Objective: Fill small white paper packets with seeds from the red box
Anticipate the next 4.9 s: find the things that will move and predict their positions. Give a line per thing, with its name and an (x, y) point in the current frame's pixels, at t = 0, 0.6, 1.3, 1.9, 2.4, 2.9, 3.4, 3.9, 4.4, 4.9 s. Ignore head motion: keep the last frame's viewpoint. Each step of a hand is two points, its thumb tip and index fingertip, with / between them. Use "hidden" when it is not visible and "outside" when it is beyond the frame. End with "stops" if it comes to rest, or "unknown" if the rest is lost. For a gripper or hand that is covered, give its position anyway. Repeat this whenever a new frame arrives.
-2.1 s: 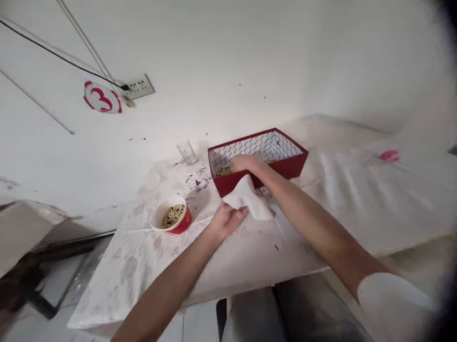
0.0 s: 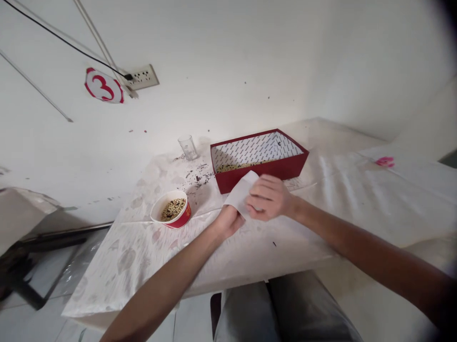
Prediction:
left hand: (250, 196)/(248, 186) (245, 193)/(247, 181) (247, 195)/(249, 186) (248, 196)/(242, 181) (247, 194)/(243, 183) (246, 196)/(242, 183) (246, 195)/(241, 183) (244, 191)/(239, 182) (246, 196)/(241, 184) (248, 195)/(240, 180)
right hand: (245, 201)/(247, 204) (251, 194)/(251, 193) (252, 189)/(250, 189) (252, 194)/(248, 191) (253, 192)/(251, 185) (252, 190)/(252, 190) (254, 194)/(251, 183) (259, 189)/(255, 187) (260, 185)/(254, 186) (254, 191)/(251, 188)

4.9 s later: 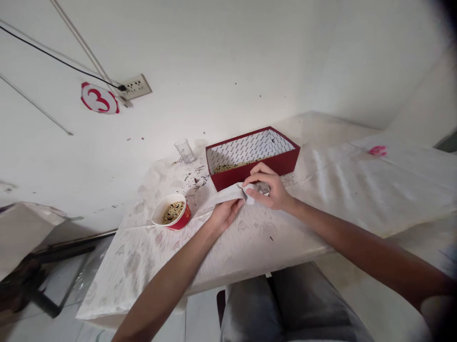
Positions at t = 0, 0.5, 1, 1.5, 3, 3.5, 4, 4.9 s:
white paper sheet: (231, 194) (227, 193) (230, 192) (230, 194) (225, 194) (222, 200) (228, 199) (240, 198)
left hand: (243, 193)/(236, 179) (240, 192)/(235, 180) (240, 193)/(239, 187) (242, 195)/(236, 180) (241, 196)/(234, 185) (244, 198)/(238, 189) stops
right hand: (247, 190)/(244, 187) (244, 188)/(241, 188) (246, 186)/(244, 187) (246, 190)/(244, 185) (243, 189)/(242, 188) (215, 192)/(214, 192) (178, 185)/(176, 190) (246, 175)/(244, 172)

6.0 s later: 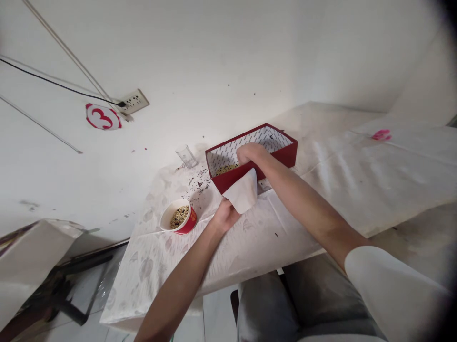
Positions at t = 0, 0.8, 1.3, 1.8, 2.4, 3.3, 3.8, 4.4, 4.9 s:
left hand: (241, 196)/(240, 184) (246, 194)/(246, 183) (248, 196)/(248, 191) (249, 197)/(248, 186) (248, 197)/(242, 183) (248, 194)/(244, 182) (249, 196)/(248, 194) (231, 189)/(232, 188) (242, 195)/(240, 188)
right hand: (241, 166)/(239, 162) (247, 191)/(246, 191) (248, 194)/(246, 189) (254, 186)/(251, 178) (256, 178)/(257, 184) (254, 182)/(253, 186) (249, 194)/(247, 192) (197, 212)/(197, 214) (197, 174)/(195, 174)

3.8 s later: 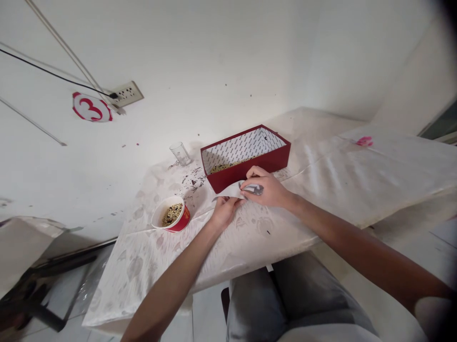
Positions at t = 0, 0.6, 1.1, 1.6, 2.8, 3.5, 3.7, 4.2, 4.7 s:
left hand: (244, 194)/(243, 192) (226, 187)/(227, 186) (236, 194)/(235, 187) (236, 196)/(230, 185) (231, 191)/(229, 185) (221, 185)/(230, 177) (220, 184)/(228, 176) (226, 185)/(233, 176) (230, 185)/(231, 178)
right hand: (243, 192)/(242, 191) (191, 209)/(192, 211) (192, 171)/(190, 171) (238, 169)/(237, 163) (244, 171)/(241, 167) (241, 165)/(240, 162) (235, 155)/(235, 155) (240, 179)/(237, 179) (237, 184)/(234, 183)

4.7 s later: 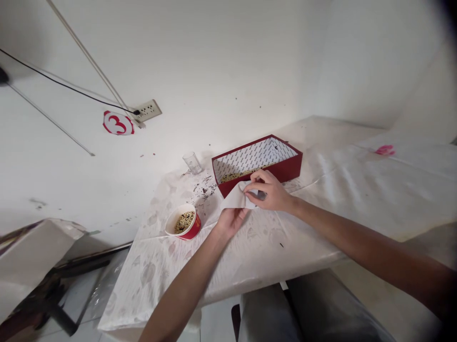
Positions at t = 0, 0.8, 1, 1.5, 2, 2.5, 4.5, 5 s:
white paper sheet: (239, 197) (239, 203) (242, 204) (245, 203) (244, 202) (239, 205) (248, 200) (248, 197)
left hand: (241, 194)/(242, 187) (242, 196)/(238, 187) (241, 194)/(240, 187) (246, 198)/(245, 191) (245, 199)/(242, 195) (245, 197)/(242, 193) (246, 203)/(240, 190) (244, 201)/(237, 188)
right hand: (249, 193)/(246, 192) (249, 196)/(248, 194) (253, 199)/(250, 188) (259, 185)/(252, 181) (258, 183)/(255, 185) (254, 187)/(250, 191) (243, 167)/(241, 166) unknown

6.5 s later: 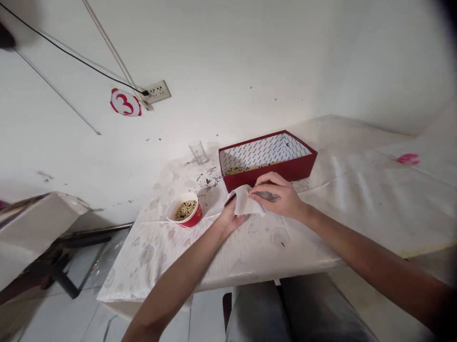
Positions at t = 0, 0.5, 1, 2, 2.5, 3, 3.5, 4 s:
white paper sheet: (246, 200) (254, 198) (260, 206) (258, 202) (258, 200) (266, 204) (266, 210) (257, 206)
left hand: (248, 192)/(247, 195) (255, 194)/(254, 197) (263, 205)/(260, 206) (260, 200)/(258, 198) (259, 197)/(257, 199) (259, 199)/(255, 200) (261, 204)/(257, 202) (262, 208)/(255, 202)
right hand: (254, 194)/(250, 193) (256, 193)/(256, 191) (264, 202)/(262, 198) (259, 194)/(257, 192) (267, 173)/(267, 182) stops

